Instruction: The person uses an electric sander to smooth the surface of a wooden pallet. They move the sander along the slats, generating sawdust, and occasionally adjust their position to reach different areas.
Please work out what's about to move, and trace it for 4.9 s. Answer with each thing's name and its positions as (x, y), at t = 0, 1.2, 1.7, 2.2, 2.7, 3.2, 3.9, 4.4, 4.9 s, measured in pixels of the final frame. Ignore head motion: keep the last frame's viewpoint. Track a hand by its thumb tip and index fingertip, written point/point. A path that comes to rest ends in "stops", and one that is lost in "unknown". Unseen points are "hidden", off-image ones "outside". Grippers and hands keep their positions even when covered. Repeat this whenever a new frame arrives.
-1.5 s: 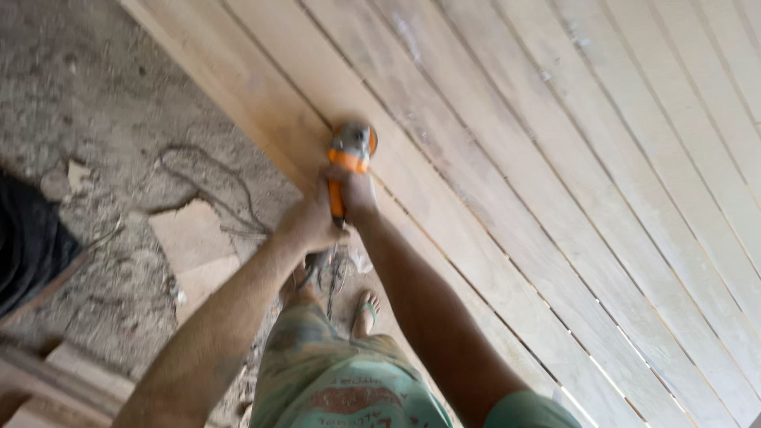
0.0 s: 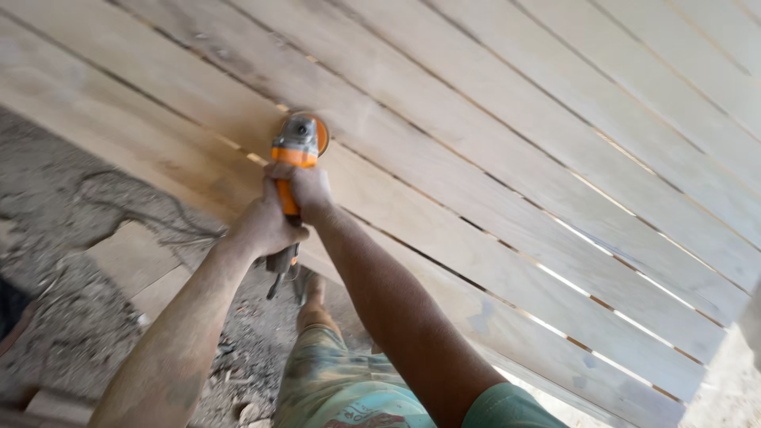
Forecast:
orange electric sander: (295, 157) (592, 341) (437, 268) (613, 363) outside (649, 361) (363, 196) (147, 65) outside
left hand: (304, 229)/(274, 175) (566, 405)/(554, 348) (450, 338)/(413, 286) outside/(589, 365) outside (635, 420)/(618, 359) (375, 269)/(340, 222) (165, 151)/(122, 94) outside
right hand: (270, 166)/(274, 167) (575, 342)/(566, 343) (424, 286)/(421, 277) (598, 371)/(591, 360) outside (635, 362)/(623, 354) (346, 207)/(346, 203) (136, 81)/(143, 79) outside

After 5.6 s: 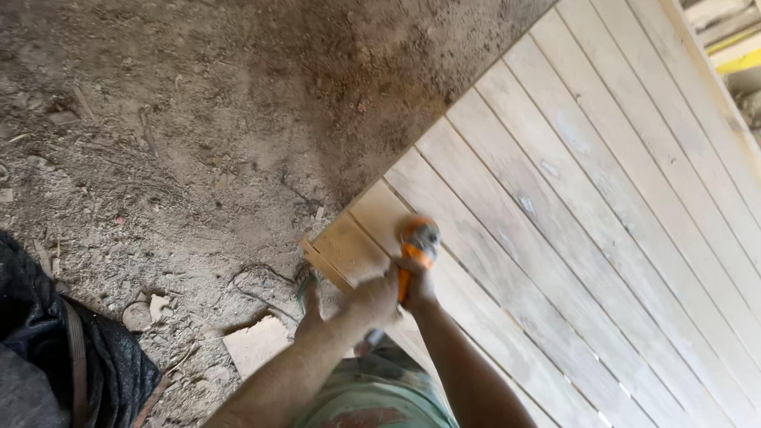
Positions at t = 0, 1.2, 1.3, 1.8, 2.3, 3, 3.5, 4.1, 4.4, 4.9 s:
orange electric sander: (414, 254) (552, 360) (542, 336) (425, 207) (487, 276) (594, 409) (460, 308) (354, 256) (392, 292) (472, 382)
left hand: (392, 315)/(388, 261) (517, 404)/(525, 349) (512, 384)/(520, 334) (416, 267)/(402, 219) (469, 336)/(457, 297) outside/(569, 394) (461, 368)/(439, 322) (365, 317)/(331, 272) (387, 359)/(367, 306) outside/(450, 385)
right hand: (399, 260)/(396, 259) (539, 351)/(531, 346) (531, 332)/(523, 330) (411, 209)/(410, 207) (472, 279)/(469, 278) (581, 399)/(572, 395) (446, 322)/(443, 314) (337, 267)/(338, 265) (376, 303)/(374, 300) (463, 387)/(456, 384)

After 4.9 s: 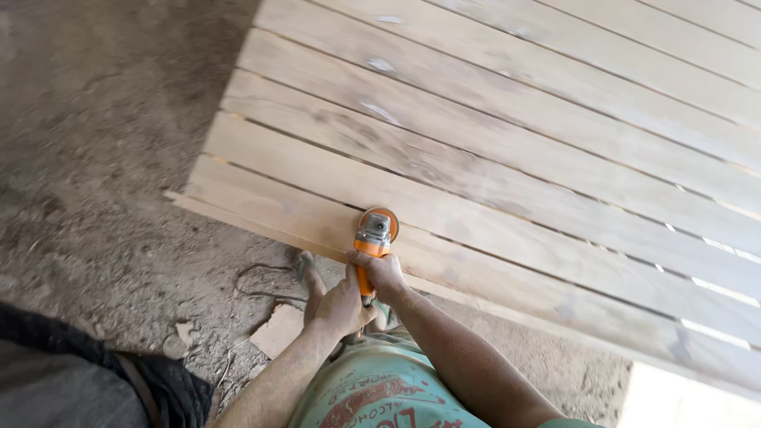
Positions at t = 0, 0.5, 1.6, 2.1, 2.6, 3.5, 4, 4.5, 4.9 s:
orange electric sander: (371, 246) (475, 281) (368, 246) (560, 312) (651, 343) (587, 323) (759, 384) outside (683, 355)
left hand: (374, 306)/(349, 258) (447, 340)/(442, 284) (379, 308)/(344, 256) (563, 374)/(537, 320) (634, 404)/(618, 347) (604, 384)/(567, 337) outside/(729, 397) outside (691, 416)/(653, 367)
right hand: (354, 252)/(359, 255) (460, 280)/(456, 280) (350, 256)/(359, 261) (548, 319)/(542, 320) (641, 342)/(627, 341) (578, 337)/(571, 335) (755, 395)/(736, 393) outside (678, 366)/(661, 360)

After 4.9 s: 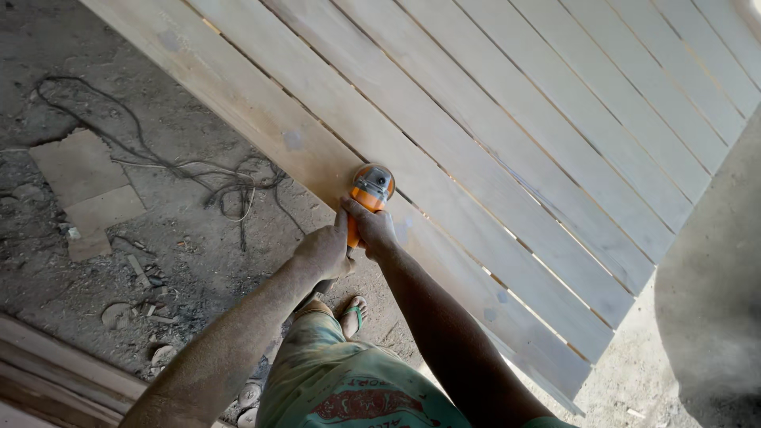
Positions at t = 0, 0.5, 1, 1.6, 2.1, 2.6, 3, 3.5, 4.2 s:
orange electric sander: (366, 200) (371, 205) (520, 337) (542, 355) (458, 271) (572, 376) outside (677, 397) (679, 378)
black power cord: (214, 184) (214, 184) (214, 184) (214, 184) (214, 184) (214, 184) (214, 184) (214, 184) outside
left hand: (349, 267)/(334, 206) (361, 274)/(342, 221) (502, 395)/(493, 337) (517, 413)/(514, 353) (450, 340)/(431, 282) outside/(545, 381) outside outside/(627, 411) outside
right hand: (345, 197)/(348, 205) (350, 211)/(355, 218) (508, 338)/(499, 336) (531, 354)/(522, 350) (443, 280)/(439, 284) (566, 383)/(551, 378) outside/(601, 426) (642, 407)/(647, 398) (679, 394)/(673, 378)

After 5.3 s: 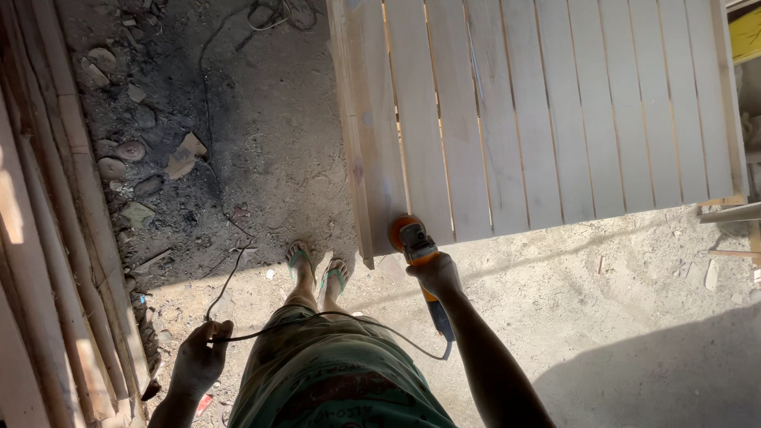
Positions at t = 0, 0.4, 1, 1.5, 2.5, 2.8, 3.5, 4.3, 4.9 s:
orange electric sander: (423, 259) (416, 248) (410, 235) (397, 279) (387, 107) (386, 147) (400, 253) (409, 271) (402, 267)
black power cord: (226, 339) (225, 344) (182, 353) (101, 295) outside (23, 234) (6, 306) (34, 320) (71, 308)
left hand: (228, 327)/(223, 338) (231, 333)/(225, 342) (177, 347)/(183, 345) (94, 266)/(108, 260) outside outside (0, 239)/(60, 222) (23, 259)/(83, 241) (71, 263)/(117, 242)
right hand: (410, 275)/(421, 270) (406, 258)/(417, 253) (394, 247)/(405, 246) (380, 283)/(388, 283) (371, 113)/(380, 112) (370, 155)/(380, 155) (384, 256)/(394, 256) (395, 269)/(404, 266) (389, 271)/(401, 271)

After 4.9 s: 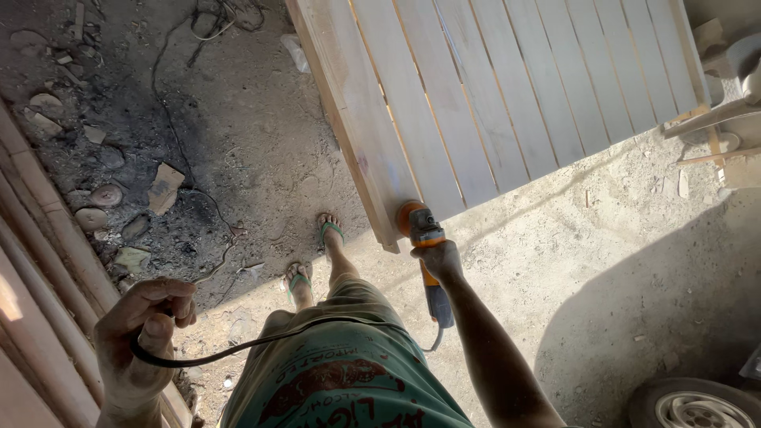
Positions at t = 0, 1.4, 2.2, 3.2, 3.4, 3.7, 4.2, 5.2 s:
orange electric sander: (429, 246) (392, 164) (419, 241) (393, 126) (402, 167) (419, 234) (409, 189) (452, 228)
black power cord: (155, 360) (101, 347) (131, 302) (122, 333) (133, 328) (160, 302) (133, 310) (241, 345)
left hand: (159, 316)/(185, 286) (87, 287)/(128, 258) (143, 257)/(163, 231) (120, 276)/(149, 266) (120, 276)/(153, 257) (167, 254)/(188, 232) (136, 267)/(164, 244) (249, 305)/(247, 280)
right hand: (418, 253)/(428, 250) (377, 172)/(388, 170) (406, 251)/(418, 248) (381, 140)/(392, 140) (392, 180)/(404, 178) (405, 241)/(416, 238) (395, 203)/(407, 199) (442, 242)/(449, 235)

